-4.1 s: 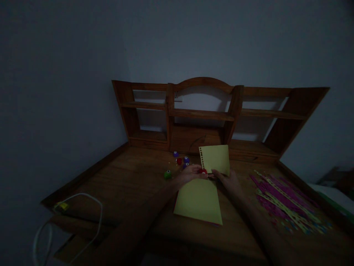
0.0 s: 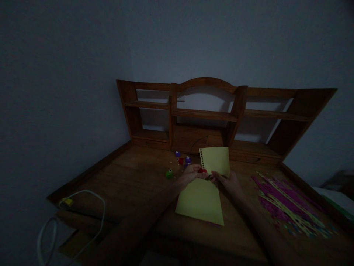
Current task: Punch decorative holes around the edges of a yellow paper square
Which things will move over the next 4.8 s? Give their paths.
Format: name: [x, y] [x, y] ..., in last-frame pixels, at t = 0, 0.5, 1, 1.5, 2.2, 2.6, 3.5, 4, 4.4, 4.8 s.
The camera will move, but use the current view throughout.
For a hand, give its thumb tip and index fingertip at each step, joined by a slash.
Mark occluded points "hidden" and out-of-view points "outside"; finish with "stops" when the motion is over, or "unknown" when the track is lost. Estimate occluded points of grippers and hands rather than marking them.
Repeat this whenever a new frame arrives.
yellow paper square: [215, 160] [217, 159] [218, 159] [218, 158] [218, 159] [218, 158] [218, 158] [220, 163] [215, 183] [212, 190]
red craft punch: [203, 171] [204, 171] [205, 171] [205, 171] [205, 170] [206, 170] [206, 171] [203, 167] [204, 163] [206, 165]
left hand: [210, 176]/[209, 172] [209, 177]/[208, 171] [209, 176]/[208, 167] [209, 175]/[209, 168] [209, 175]/[210, 171] [208, 175]/[207, 170] [209, 176]/[209, 170] [208, 175]/[206, 162] [201, 167]/[207, 159] [203, 168]/[210, 162]
right hand: [214, 172]/[214, 176] [216, 170]/[215, 176] [217, 170]/[216, 176] [217, 169]/[216, 176] [218, 168]/[217, 175] [219, 168]/[217, 174] [218, 169]/[218, 174] [217, 171]/[216, 169] [231, 162]/[216, 167] [216, 174]/[216, 173]

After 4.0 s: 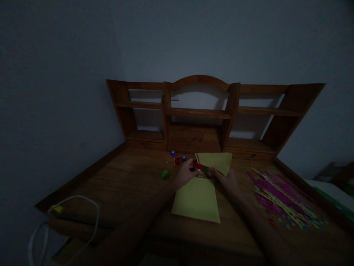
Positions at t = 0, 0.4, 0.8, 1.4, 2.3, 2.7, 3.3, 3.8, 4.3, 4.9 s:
yellow paper square: [215, 161] [211, 181] [207, 188] [207, 187] [209, 189] [210, 189] [210, 187] [205, 191] [208, 194] [209, 191]
red craft punch: [198, 166] [198, 162] [200, 164] [201, 164] [201, 166] [201, 166] [201, 165] [202, 165] [206, 167] [203, 166]
left hand: [203, 173]/[201, 161] [196, 165]/[202, 158] [197, 167]/[204, 160] [198, 168]/[204, 160] [195, 169]/[203, 162] [196, 169]/[203, 163] [195, 169]/[202, 163] [199, 174]/[208, 166] [203, 167]/[210, 165] [206, 171]/[205, 165]
right hand: [212, 169]/[212, 167] [226, 160]/[211, 165] [211, 173]/[211, 171] [212, 172]/[212, 170] [213, 171]/[212, 169] [213, 172]/[212, 169] [214, 170]/[214, 169] [213, 172]/[211, 171] [212, 171]/[212, 172] [214, 168]/[214, 170]

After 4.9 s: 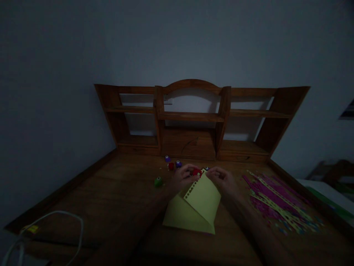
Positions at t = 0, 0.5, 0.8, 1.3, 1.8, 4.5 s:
yellow paper square: [203, 198] [203, 198] [203, 200] [205, 202] [205, 202] [207, 161]
red craft punch: [196, 172] [180, 170] [185, 173] [187, 176] [188, 176] [174, 168]
left hand: [199, 178]/[198, 170] [191, 167]/[189, 171] [198, 175]/[196, 174] [199, 178]/[199, 177] [200, 178]/[200, 177] [179, 160]/[184, 160]
right hand: [208, 174]/[207, 175] [206, 175]/[207, 177] [205, 177]/[204, 178] [204, 177]/[203, 178] [204, 176]/[202, 178] [212, 168]/[210, 169]

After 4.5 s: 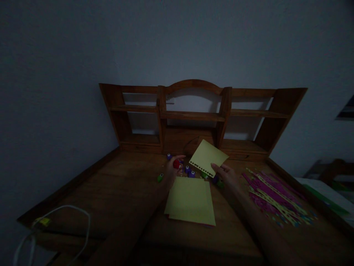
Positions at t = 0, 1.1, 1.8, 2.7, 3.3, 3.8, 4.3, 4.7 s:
yellow paper square: [209, 158] [208, 160] [199, 159] [184, 154] [184, 153] [189, 155] stops
red craft punch: [177, 165] [188, 172] hidden [184, 174] hidden hidden hidden hidden
green craft punch: [205, 176] [205, 176] hidden [204, 176] [209, 167] [211, 166] [204, 170] [204, 169]
left hand: [182, 157]/[186, 157] [198, 178]/[195, 172] [197, 167]/[198, 169] [187, 162]/[185, 174] [192, 165]/[188, 172] [195, 165]/[192, 173] stops
right hand: [214, 165]/[212, 166] [213, 166]/[211, 165] [211, 167]/[208, 168] [210, 182]/[200, 169] [209, 170]/[209, 161] [214, 164]/[210, 165] [208, 169]/[206, 168] [208, 169]/[207, 167]

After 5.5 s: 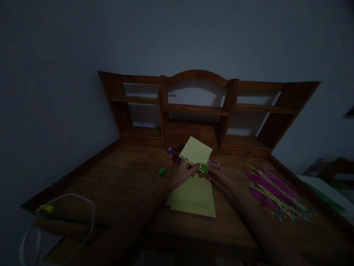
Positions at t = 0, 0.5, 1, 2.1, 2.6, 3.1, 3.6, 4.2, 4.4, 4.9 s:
yellow paper square: [196, 153] [196, 152] [196, 154] [188, 152] [190, 153] [190, 153] [194, 156] stops
left hand: [200, 165]/[196, 171] [200, 165]/[198, 170] [201, 165]/[199, 170] [195, 160]/[193, 164] [196, 162]/[194, 165] [196, 162]/[193, 165] [200, 166]/[197, 166] [200, 167]/[198, 168] [200, 168]/[198, 171] [200, 168]/[198, 171]

